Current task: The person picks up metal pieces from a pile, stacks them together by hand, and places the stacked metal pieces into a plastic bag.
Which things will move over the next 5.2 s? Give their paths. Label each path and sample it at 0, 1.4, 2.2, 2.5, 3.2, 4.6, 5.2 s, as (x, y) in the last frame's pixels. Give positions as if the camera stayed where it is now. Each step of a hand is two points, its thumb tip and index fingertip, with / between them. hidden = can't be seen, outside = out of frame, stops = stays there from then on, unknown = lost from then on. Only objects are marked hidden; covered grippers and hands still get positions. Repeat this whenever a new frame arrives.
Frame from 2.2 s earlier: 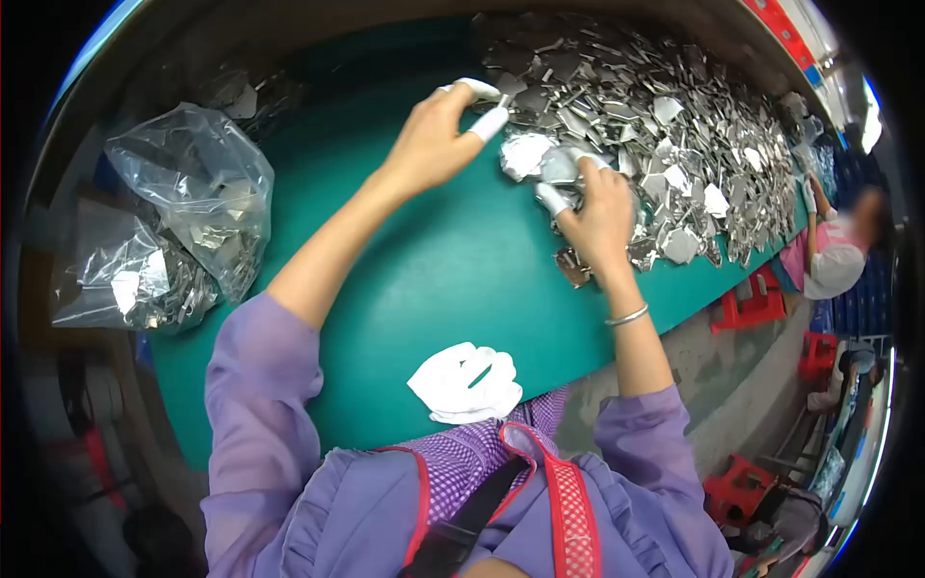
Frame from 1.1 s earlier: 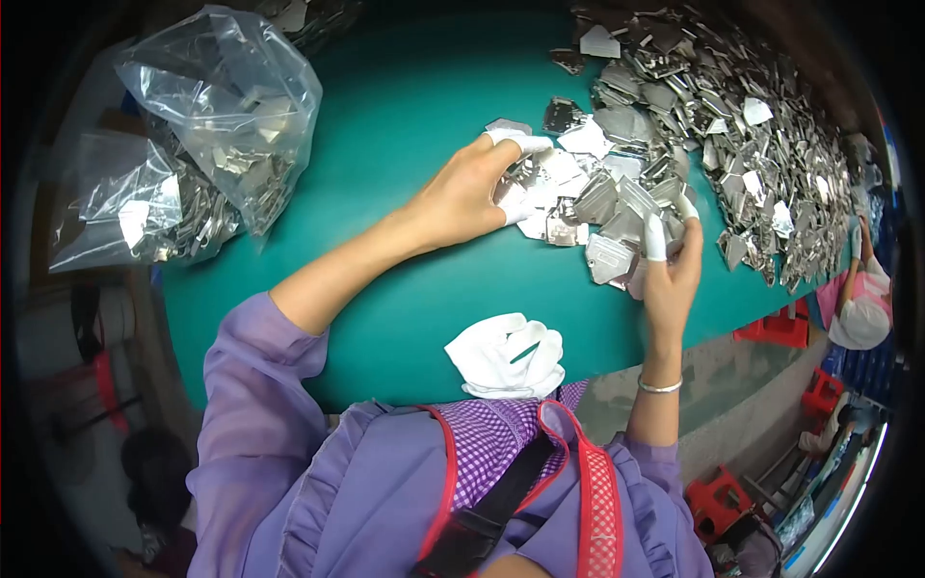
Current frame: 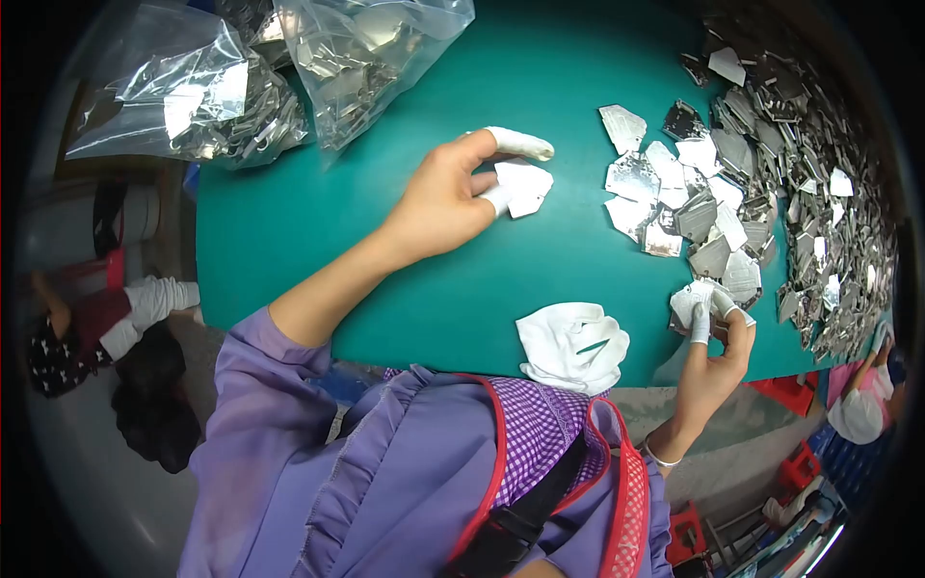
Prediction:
stack of metal pieces: (523, 188) (607, 293) (601, 309) (604, 304) (591, 319) (604, 294) (603, 287)
left hand: (524, 189)/(541, 151) (611, 245)/(638, 285) (609, 249)/(633, 286) (614, 260)/(638, 289) (616, 262)/(627, 315) (608, 241)/(635, 286) (605, 223)/(649, 270)
right hand: (702, 312)/(721, 301) (695, 336)/(707, 330) (712, 316)/(734, 299) (695, 329)/(724, 319) (601, 362)/(615, 326) (603, 333)/(630, 317) (630, 321)/(654, 301)

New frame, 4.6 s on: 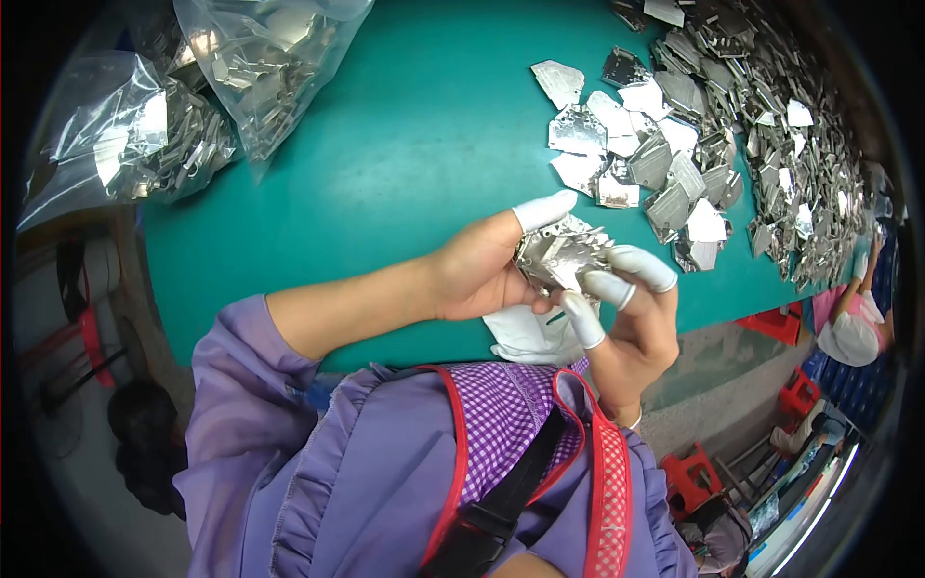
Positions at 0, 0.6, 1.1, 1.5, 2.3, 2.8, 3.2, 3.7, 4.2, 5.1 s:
stack of metal pieces: (564, 256) (561, 249) (556, 241) (558, 237) (561, 251) (553, 251) (543, 244) (545, 235) stops
left hand: (558, 199)/(596, 242) (552, 181)/(609, 223) (549, 186)/(590, 209) (571, 215)/(582, 193) (555, 204)/(587, 206) (548, 186)/(596, 222) (543, 194)/(584, 209) (544, 188)/(579, 192) (535, 185)/(570, 184) (552, 198)/(577, 191)
right hand: (570, 298)/(595, 276) (597, 280)/(620, 255) (694, 240)/(719, 241) (609, 251)/(654, 241) (631, 270)/(633, 242) (608, 243)/(635, 220) (578, 284)/(610, 244) (669, 258)/(647, 242) (554, 271)/(579, 243) (637, 217)/(637, 209)

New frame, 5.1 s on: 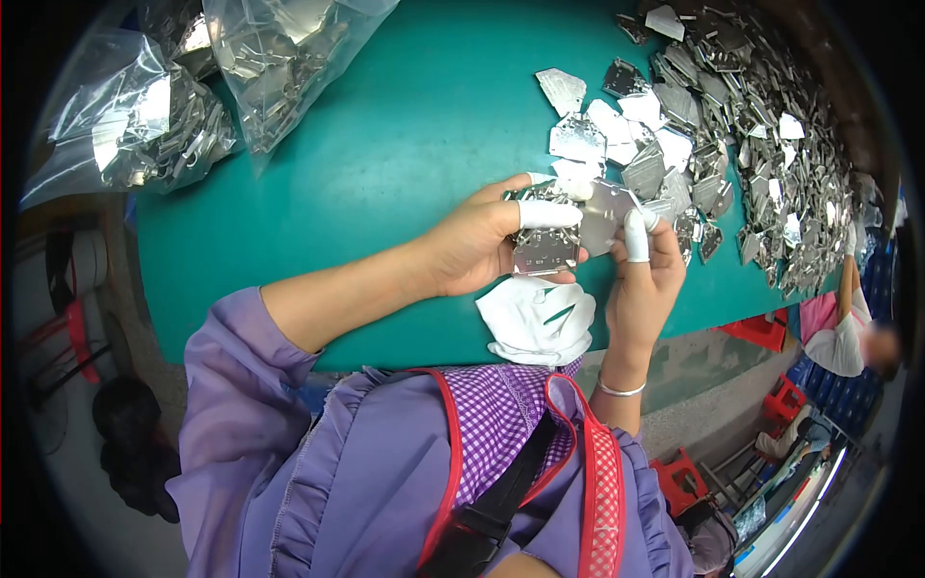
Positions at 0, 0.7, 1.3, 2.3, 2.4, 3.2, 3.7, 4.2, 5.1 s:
stack of metal pieces: (545, 234) (547, 234) (542, 232) (525, 262) (528, 260) (541, 258) (533, 259) (536, 257) (563, 258)
left hand: (556, 202)/(577, 197) (545, 185)/(572, 188) (541, 194)/(571, 192) (543, 190)/(577, 214) (547, 191)/(583, 218) (553, 188)/(587, 221) (550, 191)/(575, 225) (544, 191)/(575, 225) (558, 205)/(582, 212)
right hand: (634, 223)/(633, 216) (631, 249)/(640, 231) (573, 269)/(593, 235) (509, 322)/(552, 230) (522, 310)/(562, 226) (535, 303)/(562, 236) (544, 314)/(532, 263) (547, 306)/(529, 254) (551, 292)/(588, 222)

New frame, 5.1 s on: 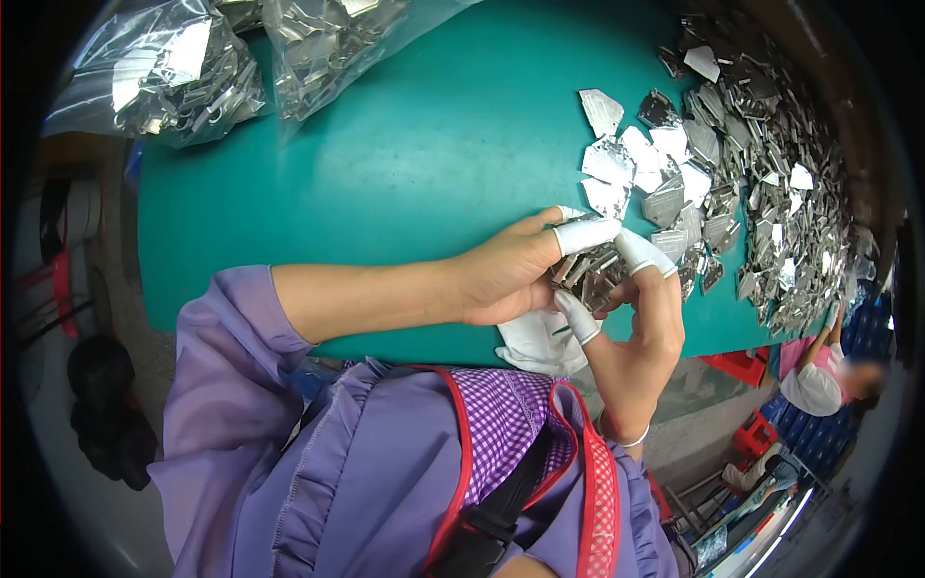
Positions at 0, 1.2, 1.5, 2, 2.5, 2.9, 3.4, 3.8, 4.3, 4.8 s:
stack of metal pieces: (590, 275) (598, 275) (602, 284) (606, 301) (606, 300) (614, 300) (605, 295) (609, 289) (605, 299) (601, 298)
left hand: (593, 224)/(610, 233) (592, 216)/(621, 236) (614, 262)/(622, 243) (630, 323)/(632, 219) (623, 274)/(624, 230) (626, 285)/(633, 227) (614, 260)/(614, 221) (609, 252)/(609, 220) (620, 312)/(624, 206) (626, 279)/(613, 219)
right hand: (573, 305)/(620, 244) (577, 302)/(647, 247) (563, 297)/(636, 235) (569, 308)/(635, 252) (553, 310)/(637, 249) (567, 300)/(635, 248) (565, 289)/(638, 245) (554, 292)/(637, 237) (559, 297)/(632, 242) (558, 300)/(632, 245)

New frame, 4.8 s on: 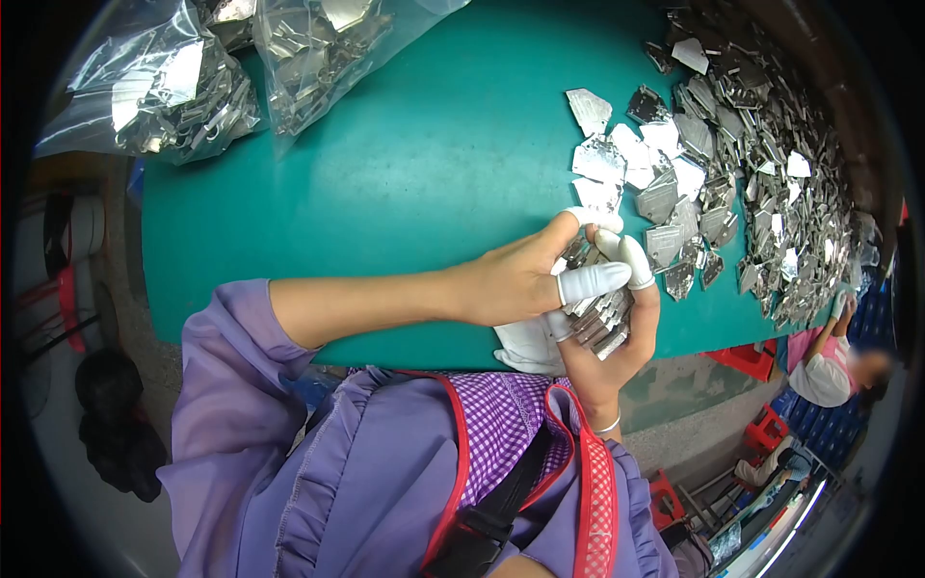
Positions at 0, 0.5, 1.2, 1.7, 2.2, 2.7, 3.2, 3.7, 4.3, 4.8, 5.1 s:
clear plastic bag of metal pieces: (328, 52) (328, 52) (328, 52) (328, 52) (328, 52) (328, 52) (328, 52) (328, 52) (328, 52) outside outside
stack of metal pieces: (594, 296) (591, 301) (593, 298) (589, 304) (586, 296) (601, 306) (584, 293) (588, 318) (628, 288) outside outside
left hand: (616, 276)/(604, 217) (617, 318)/(609, 205) (594, 351)/(610, 285) (575, 360)/(596, 287) (593, 345)/(599, 288) (608, 246)/(619, 282) (597, 343)/(613, 288) (578, 348)/(630, 285) unknown
right hand: (551, 300)/(622, 242) (552, 303)/(616, 244) (563, 302)/(624, 245) (559, 306)/(626, 245) (549, 314)/(610, 252) (555, 312)/(623, 248) (540, 311)/(603, 243) (693, 338)/(610, 244) (576, 322)/(616, 233) unknown

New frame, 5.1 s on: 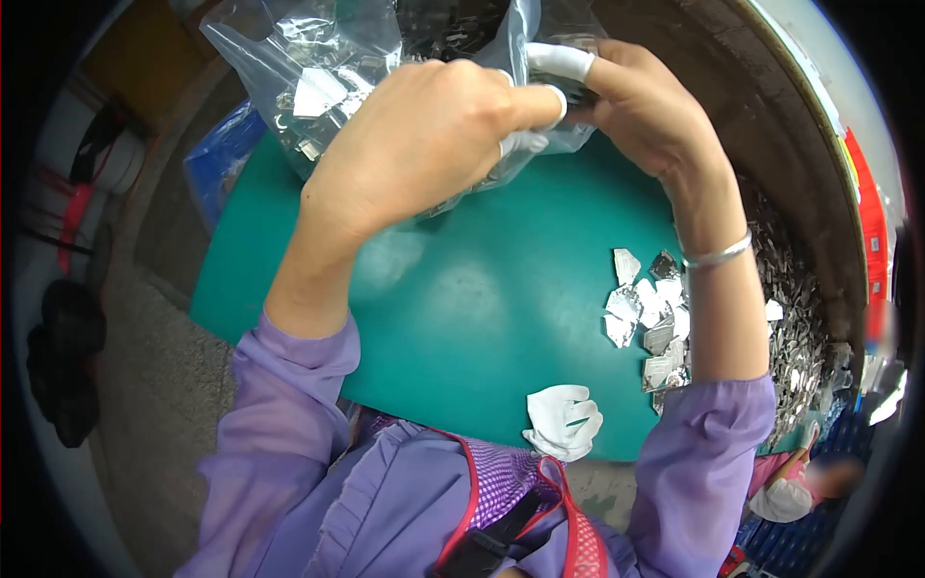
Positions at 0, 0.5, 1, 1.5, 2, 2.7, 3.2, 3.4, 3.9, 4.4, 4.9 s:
clear plastic bag of metal pieces: (499, 123) (456, 125) (488, 133) stops
stack of metal pieces: hidden hidden (643, 289) (627, 298) (602, 359) (592, 363) (594, 362) (594, 360) (591, 357) (594, 368) (588, 373)
bunch of loose metal pieces: (653, 312) (648, 313) (665, 332) stops
left hand: (489, 125)/(521, 114) (483, 59)/(466, 48) (632, 292)/(650, 247) (620, 321)/(635, 284) (614, 351)/(627, 351) (609, 326)/(620, 361) (611, 322)/(627, 355) (606, 317)/(623, 355) (606, 313)/(622, 349) (612, 324)/(627, 358) (614, 340)/(620, 377)
right hand: (550, 59)/(530, 60) (609, 305)/(639, 262) (630, 401)/(659, 392) (635, 402)/(662, 393) (664, 404)/(656, 386) (651, 377)/(663, 365) (657, 391)/(655, 380) (641, 368)/(665, 353) (659, 383)/(679, 379) (640, 394)/(666, 382) (640, 403)/(654, 402)

